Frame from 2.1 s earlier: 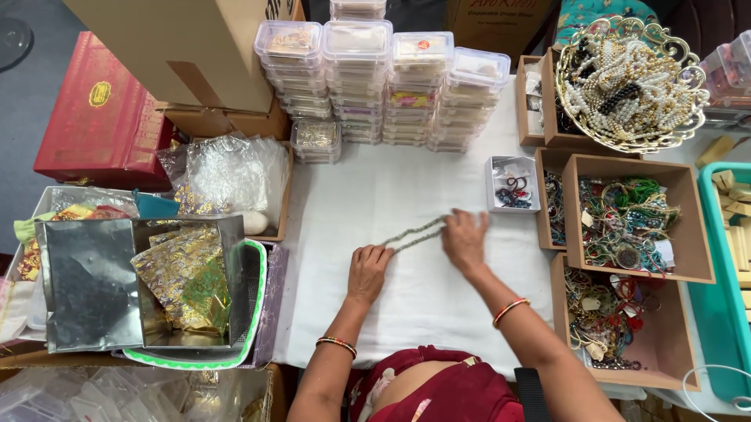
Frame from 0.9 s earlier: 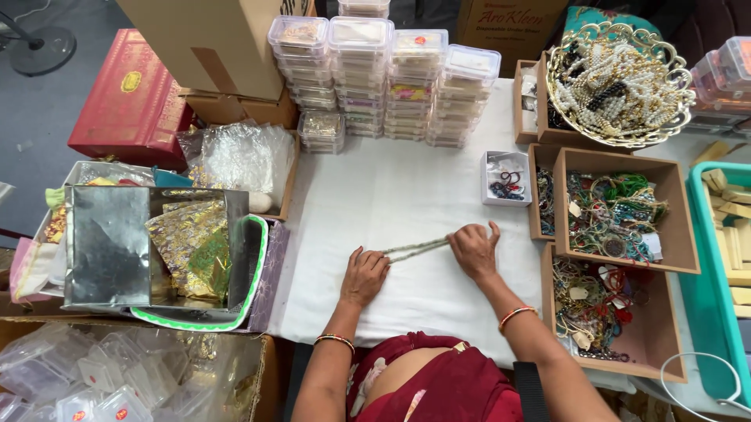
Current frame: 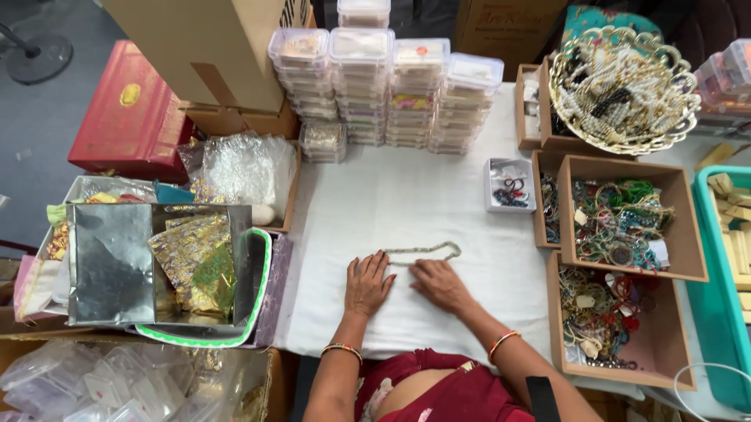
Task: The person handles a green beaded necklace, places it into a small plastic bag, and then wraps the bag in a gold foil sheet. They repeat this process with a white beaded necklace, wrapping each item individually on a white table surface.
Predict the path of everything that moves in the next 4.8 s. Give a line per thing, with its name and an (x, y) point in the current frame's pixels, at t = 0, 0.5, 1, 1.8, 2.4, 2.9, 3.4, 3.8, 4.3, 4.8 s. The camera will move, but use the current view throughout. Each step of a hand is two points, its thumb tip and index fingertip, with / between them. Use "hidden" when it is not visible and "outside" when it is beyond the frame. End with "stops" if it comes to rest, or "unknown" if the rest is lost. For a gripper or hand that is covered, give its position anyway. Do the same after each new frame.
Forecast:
green beaded necklace: (420, 253) (413, 243) (435, 240) (432, 254) (419, 259) (414, 249) (410, 242) (402, 237) (406, 238) (403, 246)
left hand: (394, 275)/(385, 256) (390, 267)/(379, 242) (401, 267)/(415, 245) (416, 292)/(426, 249) (387, 234)/(393, 244) (387, 249)/(379, 235) (381, 256)/(378, 239) (383, 258)/(382, 241) (385, 260)/(379, 240) (382, 256)/(376, 244)
right hand: (409, 285)/(411, 265) (387, 274)/(392, 244) (409, 272)/(411, 263) (426, 295)/(421, 279) (437, 263)/(437, 256) (439, 243)/(450, 225) (435, 262)/(439, 237) (400, 252)/(406, 242) (392, 265)/(396, 245) (422, 253)/(431, 249)

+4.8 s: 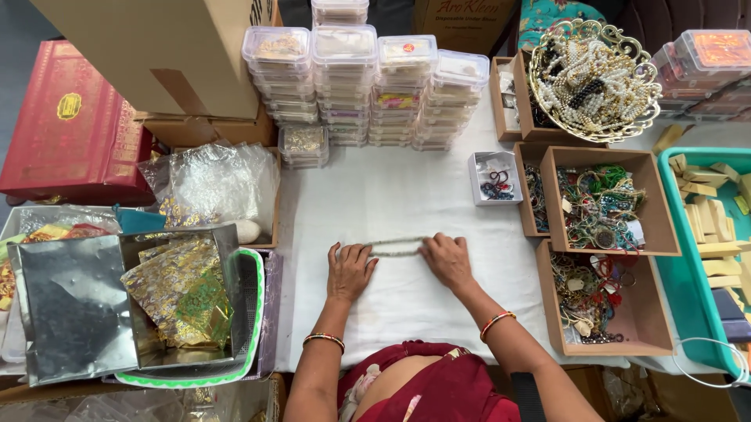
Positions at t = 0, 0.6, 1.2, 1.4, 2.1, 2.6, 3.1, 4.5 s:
green beaded necklace: (395, 247) (401, 242) (389, 257) (346, 260) (393, 257) (392, 252) (389, 261) (395, 239)
left hand: (376, 259)/(368, 248) (374, 258)/(366, 244) (352, 236)/(359, 238) (317, 236)/(325, 234) (352, 246)/(359, 250) (364, 247)/(359, 246) (368, 268)/(365, 261) (362, 257)/(358, 249)
right hand: (416, 252)/(423, 247) (426, 255)/(429, 233) (412, 263)/(412, 256) (429, 274)/(424, 274) (430, 262)/(425, 253) (431, 247)/(428, 234) (418, 266)/(416, 264) (373, 272)/(373, 240)

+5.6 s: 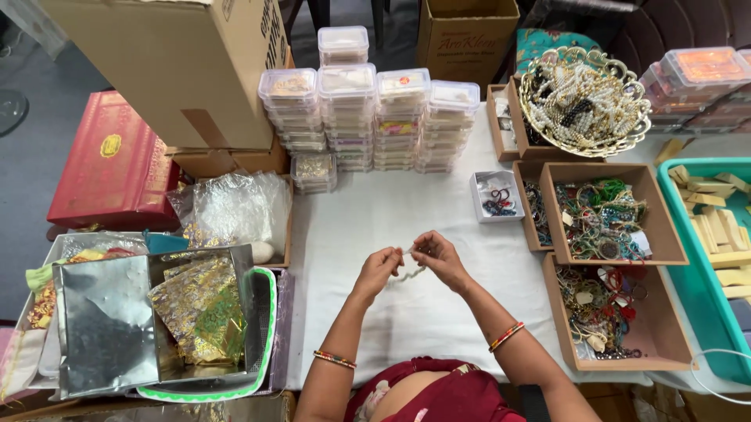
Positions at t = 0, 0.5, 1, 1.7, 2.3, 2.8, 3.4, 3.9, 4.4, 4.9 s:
green beaded necklace: (407, 265) (409, 274) (410, 265) (400, 256) (401, 260) (406, 270) (418, 273) (440, 263) stops
left hand: (401, 252)/(403, 266) (401, 250)/(406, 269) (407, 268)/(409, 271) (403, 266)/(400, 256) (404, 267)/(402, 262) (403, 266)/(405, 261) (363, 261)/(355, 242) (315, 226)/(297, 209) (217, 251)/(205, 245) (315, 194)/(275, 174)
right hand: (414, 253)/(416, 244) (411, 259)/(413, 253) (413, 259)/(418, 256) (411, 266)/(412, 263) (409, 265)/(404, 252) (411, 265)/(410, 245) (420, 262)/(407, 257) (440, 249)/(431, 248) stops

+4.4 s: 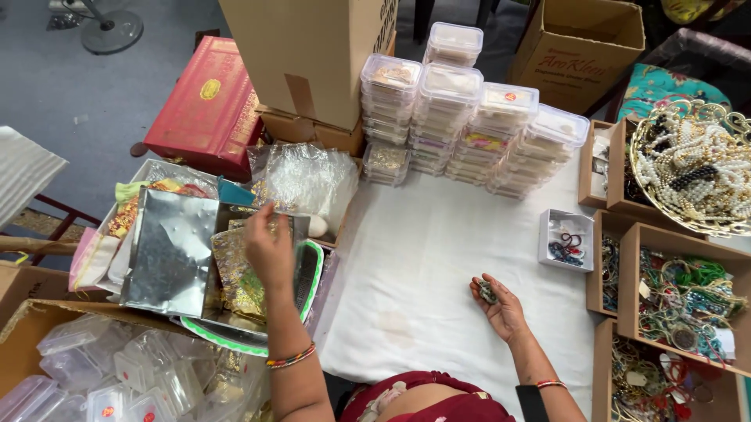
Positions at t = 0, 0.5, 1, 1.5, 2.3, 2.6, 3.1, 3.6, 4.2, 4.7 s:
green beaded necklace: (487, 292) (485, 291) (486, 290) (483, 290) (486, 291) (485, 290) (469, 286) (468, 301) stops
small clear plastic bag: hidden hidden hidden (318, 174) (323, 163) (322, 174) (456, 264) (459, 288) (463, 300) (464, 300)
left hand: (278, 216)/(268, 207) (379, 185)/(346, 155) (334, 177)/(315, 178) (316, 173)/(308, 176) (309, 169)/(294, 172) (331, 176)/(315, 165) (450, 260)/(443, 242) (459, 278)/(452, 269) (461, 295)/(461, 287) (460, 289)/(456, 291)
right hand: (493, 279)/(483, 274) (492, 278)/(482, 272) (494, 277)/(481, 272) (490, 276)/(478, 273) (492, 277)/(480, 273) (492, 277)/(480, 273) (481, 268)/(463, 267) (465, 286)/(464, 286) (468, 286)/(462, 289) (467, 289)/(465, 292)

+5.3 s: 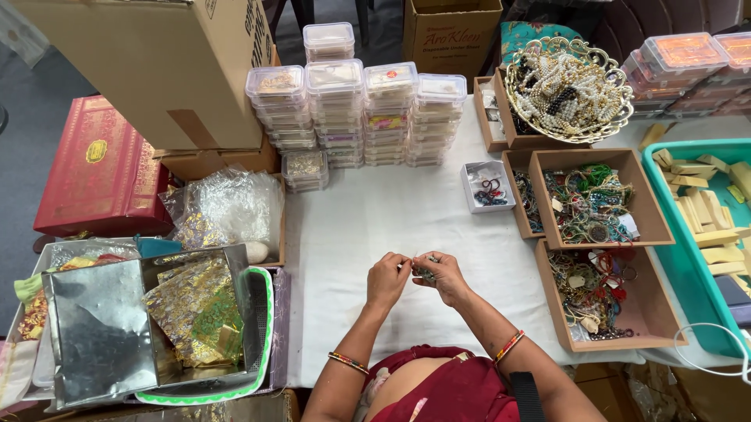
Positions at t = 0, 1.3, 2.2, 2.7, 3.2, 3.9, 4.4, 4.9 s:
green beaded necklace: (425, 273) (412, 261) (410, 264) (412, 258) (410, 253) (418, 251) (423, 254) (433, 264)
small clear plastic bag: (417, 268) (408, 266) (409, 266) (412, 258) (411, 254) (418, 251) (424, 253) (433, 264)
left hand: (409, 261)/(408, 263) (417, 272)/(410, 256) (416, 263)/(414, 253) (415, 266)/(410, 229) (419, 258)/(412, 241) (413, 246)/(416, 243) (417, 251)/(419, 234) (430, 250)/(431, 230)
right hand: (417, 257)/(418, 263) (414, 268)/(410, 254) (408, 261)/(408, 253) (416, 258)/(419, 244) (412, 255)/(417, 246) (427, 249)/(428, 245) (433, 253)/(437, 246) (439, 275)/(442, 267)

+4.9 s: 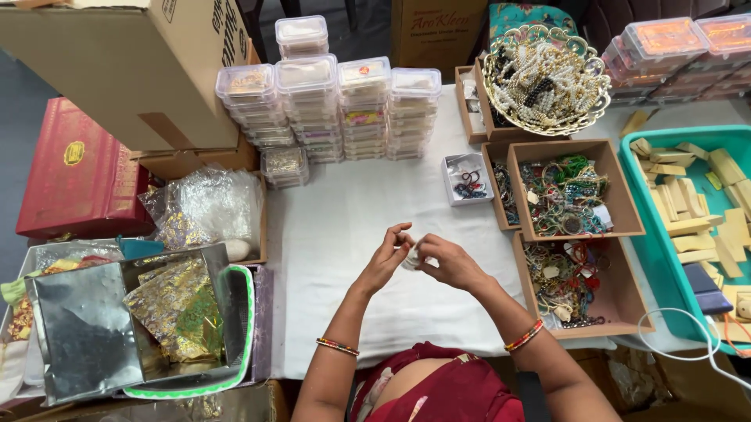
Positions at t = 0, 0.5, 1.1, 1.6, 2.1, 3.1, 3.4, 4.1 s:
green beaded necklace: (412, 258) (430, 255) (417, 260) (408, 263) (399, 260) (481, 267) (466, 267) (423, 275)
small clear plastic bag: (412, 258) (430, 254) (431, 238) (407, 264) (399, 260) (481, 267) (466, 267) (423, 275)
gold patterned foil pouch: (171, 309) (171, 309) (171, 309) (180, 307) (178, 283) (390, 257) (379, 254) (379, 257)
left hand: (409, 244)/(410, 224) (444, 271)/(415, 227) (326, 260)/(316, 251) (165, 305)/(165, 290) (156, 270)/(149, 277) (364, 230)/(352, 213) (419, 283)/(409, 268) (402, 264)/(398, 265)
right hand: (418, 269)/(421, 261) (438, 254)/(442, 248) (434, 238)/(433, 238) (411, 260)/(414, 257) (402, 259)/(406, 256) (484, 261)/(489, 263) (470, 260)/(474, 263) (426, 268)/(430, 269)

